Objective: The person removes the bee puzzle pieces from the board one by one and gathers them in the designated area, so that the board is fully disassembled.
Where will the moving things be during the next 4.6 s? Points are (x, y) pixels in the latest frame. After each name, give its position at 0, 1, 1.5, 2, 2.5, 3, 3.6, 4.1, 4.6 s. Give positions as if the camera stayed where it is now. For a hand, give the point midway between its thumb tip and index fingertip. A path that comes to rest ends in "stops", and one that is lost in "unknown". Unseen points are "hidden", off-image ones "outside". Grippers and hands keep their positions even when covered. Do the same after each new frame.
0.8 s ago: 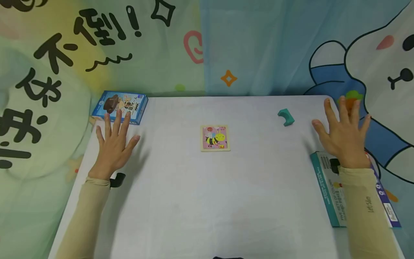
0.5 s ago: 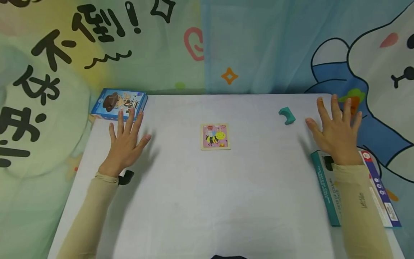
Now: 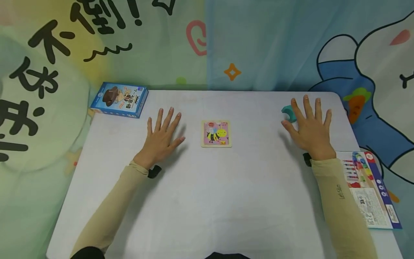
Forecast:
left hand: (188, 127) (229, 144) stops
right hand: (290, 110) (232, 112) (217, 122) (214, 125) stops

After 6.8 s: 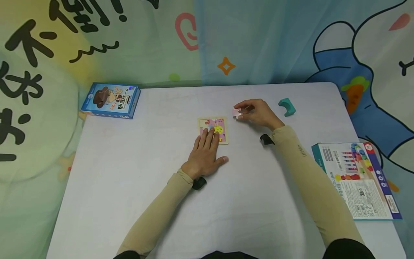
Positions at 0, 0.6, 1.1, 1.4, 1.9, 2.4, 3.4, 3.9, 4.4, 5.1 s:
right hand: (241, 113) (243, 117) (244, 117) (245, 117) (244, 117) (244, 117) (224, 116) (214, 122) stops

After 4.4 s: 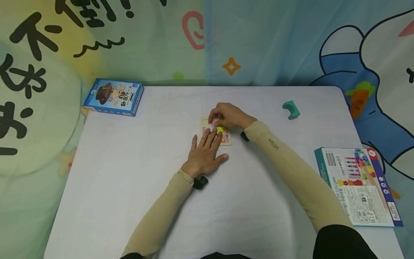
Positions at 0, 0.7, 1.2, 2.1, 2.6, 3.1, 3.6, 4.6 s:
pink and red edge puzzle piece: (214, 122) (214, 122) (214, 122) (214, 120) (215, 119) (220, 116) (232, 114) (253, 114)
right hand: (217, 124) (217, 124) (218, 122) (219, 121) (220, 118) (227, 116) (239, 113) (261, 113)

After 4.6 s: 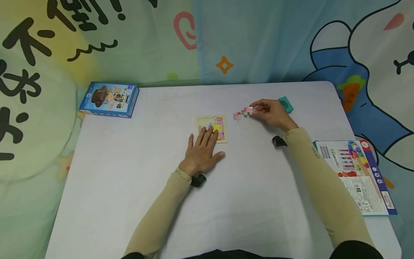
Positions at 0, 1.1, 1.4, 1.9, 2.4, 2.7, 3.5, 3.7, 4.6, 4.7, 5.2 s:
right hand: (255, 110) (257, 118) (258, 117) (257, 115) (235, 115) (226, 119) (223, 121) stops

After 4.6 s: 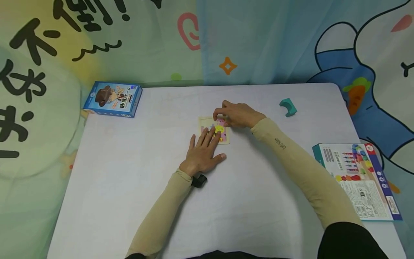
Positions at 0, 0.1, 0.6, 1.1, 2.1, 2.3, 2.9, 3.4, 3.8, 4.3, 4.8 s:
pink corner puzzle piece with yellow tab: (221, 122) (221, 122) (221, 122) (220, 123) (220, 123) (219, 123) (222, 122) (222, 122) (222, 122) (223, 122) (228, 113)
right hand: (225, 123) (224, 124) (224, 123) (224, 123) (225, 122) (225, 123) (227, 123) (227, 122) (226, 122) (227, 124) (233, 113)

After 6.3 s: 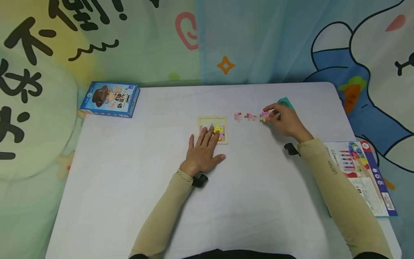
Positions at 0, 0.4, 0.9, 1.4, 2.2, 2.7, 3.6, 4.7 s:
right hand: (269, 116) (270, 118) (268, 120) (267, 118) (249, 113) (229, 114) (211, 123) (210, 128)

